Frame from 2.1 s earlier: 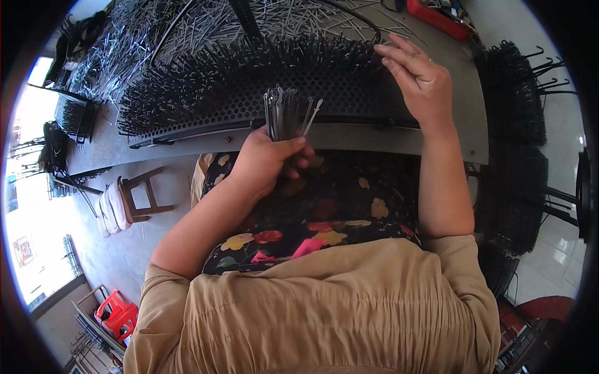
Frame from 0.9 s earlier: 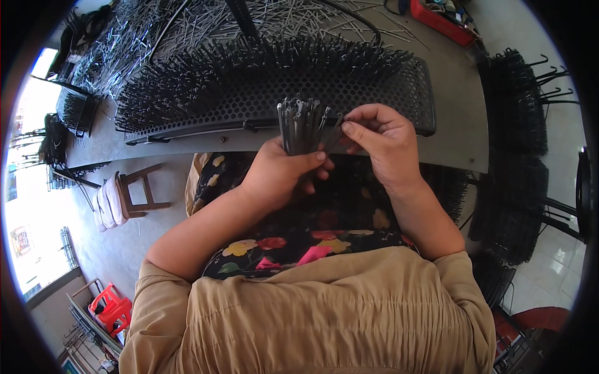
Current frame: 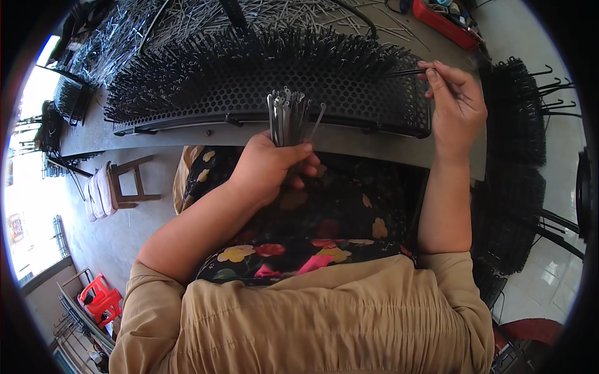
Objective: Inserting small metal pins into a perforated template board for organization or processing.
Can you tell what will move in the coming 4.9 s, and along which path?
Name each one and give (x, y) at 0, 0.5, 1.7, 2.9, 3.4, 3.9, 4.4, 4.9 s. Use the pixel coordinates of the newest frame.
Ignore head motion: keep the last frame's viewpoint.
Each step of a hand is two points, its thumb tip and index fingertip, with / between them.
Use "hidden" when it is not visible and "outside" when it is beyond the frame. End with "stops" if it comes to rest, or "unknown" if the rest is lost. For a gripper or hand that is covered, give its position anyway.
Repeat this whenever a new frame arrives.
bundle of metal pins: (289, 120) hidden (242, 123) (195, 133) stops
thin metal pin: (404, 73) (379, 56) hidden hidden hidden hidden hidden hidden
thin metal pin: (317, 122) hidden (273, 121) hidden hidden hidden hidden hidden
right hand: (433, 71)/(436, 63) (398, 60)/(392, 50) (291, 111)/(289, 91) (219, 80)/(228, 60) (229, 58)/(220, 57) (214, 121)/(217, 114) (219, 104)/(223, 106) (226, 110)/(229, 106)

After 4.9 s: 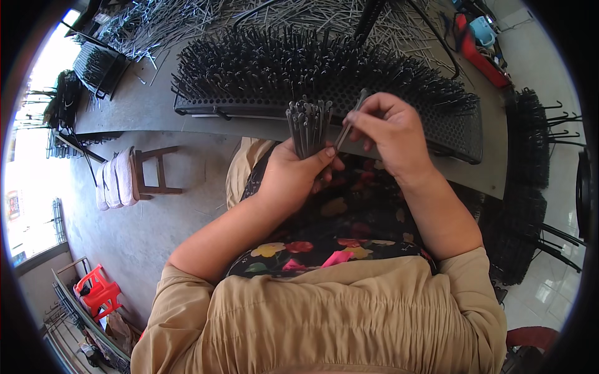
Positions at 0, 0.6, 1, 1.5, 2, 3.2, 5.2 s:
bundle of metal pins: (309, 129) (314, 129) (318, 129) (307, 128) (309, 127) (308, 127) (335, 137)
few thin metal pins: (351, 120) (361, 71) (388, 77) (385, 63) (371, 63) (367, 62) hidden
few thin metal pins: hidden hidden hidden (346, 130) (348, 130) (346, 129) (405, 85)
right hand: (354, 115)/(357, 112) (379, 67)/(378, 48) (388, 76)/(412, 54) (389, 68)/(398, 48) (380, 68)/(381, 60) (376, 71)/(374, 57) (425, 82)/(431, 71)

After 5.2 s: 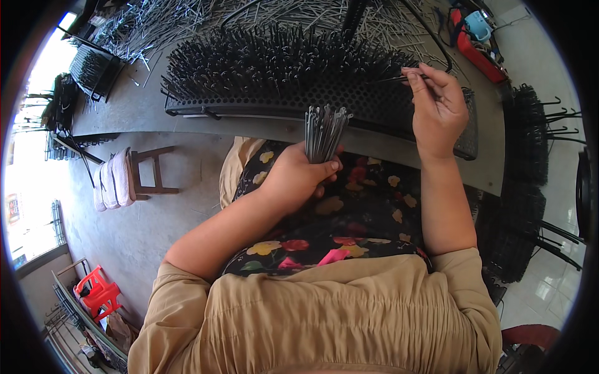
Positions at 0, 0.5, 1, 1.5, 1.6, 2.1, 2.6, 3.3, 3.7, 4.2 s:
few thin metal pins: (393, 79) (380, 82) (366, 55) hidden hidden hidden hidden hidden hidden hidden
left hand: (336, 164)/(338, 153) (336, 163)/(338, 151) (328, 154)/(331, 148) (327, 150)/(328, 147) (327, 150)/(328, 148) (329, 150)/(328, 151) (328, 153)/(327, 153) (326, 153)/(325, 153) (343, 151)/(345, 150) (348, 153)/(348, 150)
right hand: (414, 75)/(420, 64) (402, 78)/(397, 67) (376, 64)/(368, 47) (381, 64)/(374, 48) (387, 68)/(379, 52) (380, 61)/(373, 55) (368, 54)/(371, 51) (399, 70)/(402, 67) (359, 137)/(359, 130) (366, 133)/(368, 134)

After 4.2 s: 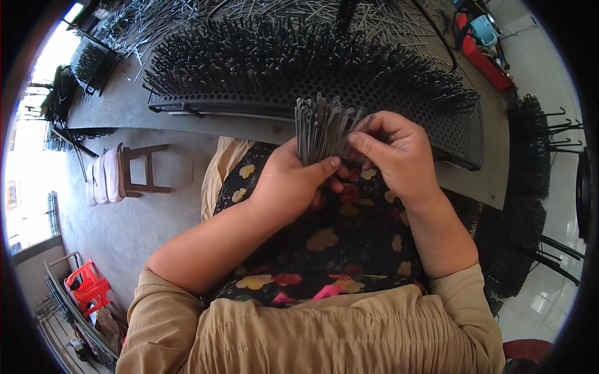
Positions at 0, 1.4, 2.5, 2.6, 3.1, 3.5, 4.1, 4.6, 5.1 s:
bundle of metal pins: (321, 132) (339, 147) (323, 145) (327, 147) (330, 151) (329, 150) (330, 147) (340, 144) (337, 119)
thin metal pin: (356, 133) (376, 146) hidden hidden hidden hidden hidden hidden hidden
thin metal pin: hidden hidden hidden (357, 146) (373, 155) (366, 150) (398, 125) (417, 69) (399, 68)
thin metal pin: hidden hidden hidden hidden hidden hidden (365, 146) (372, 144) (372, 119)
left hand: (336, 158)/(337, 155) (351, 176)/(355, 168) (342, 174)/(345, 165) (346, 176)/(349, 167) (350, 180)/(355, 171) (350, 180)/(351, 168) (345, 173)/(344, 168) (353, 172)/(351, 171) (355, 147)/(353, 148)
right hand: (357, 135)/(360, 137) (374, 154)/(377, 141) (387, 113)/(389, 102) (359, 159)/(361, 149) (365, 163)/(362, 155) (365, 154)/(371, 155) (398, 123)/(402, 123) (416, 71)/(433, 59) (411, 69)/(418, 64)

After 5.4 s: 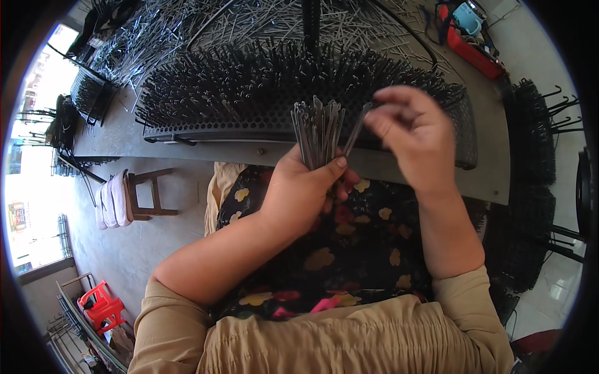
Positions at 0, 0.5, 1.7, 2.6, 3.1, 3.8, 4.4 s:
bundle of metal pins: (317, 137) (317, 150) (324, 153) (330, 157) stops
thin metal pin: (357, 130) (399, 89) hidden hidden hidden hidden hidden
thin metal pin: hidden hidden (362, 157) (415, 83) (397, 88) (401, 84) (408, 80)
left hand: (342, 159)/(341, 157) (339, 175)/(337, 173) (343, 179)/(344, 178) (347, 186)/(348, 183) (344, 186)/(345, 185) unknown
right hand: (377, 114)/(381, 101) (411, 87)/(432, 71) (398, 88)/(401, 88) (421, 86)/(438, 73) (406, 89)/(411, 80) (412, 89)/(409, 81) (417, 87)/(413, 73)

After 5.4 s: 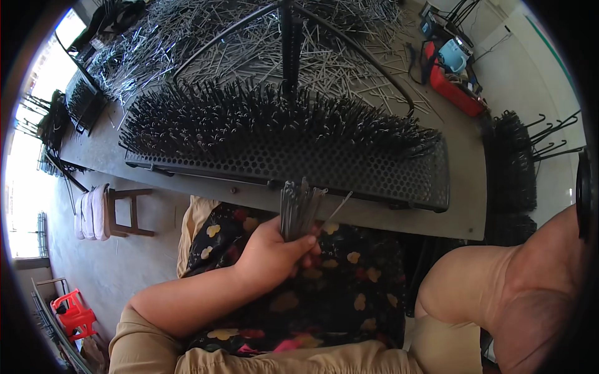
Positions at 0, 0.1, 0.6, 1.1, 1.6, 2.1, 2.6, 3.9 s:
bundle of metal pins: (299, 211) (300, 210) (299, 217) (297, 217) (308, 222) (298, 214) (307, 213) (293, 210)
left hand: (313, 239)/(314, 231) (314, 239)/(314, 233) (314, 241)/(315, 235) (310, 242)/(311, 234) (320, 249)/(320, 240) (311, 239)/(312, 236) (320, 241)/(321, 238) (310, 235)/(308, 243)
right hand: (537, 285)/(553, 258) (543, 279)/(558, 252) (542, 287)/(563, 259) (547, 290)/(570, 260) (555, 275)/(576, 245) (450, 265)/(504, 195) (354, 204)/(357, 190) unknown

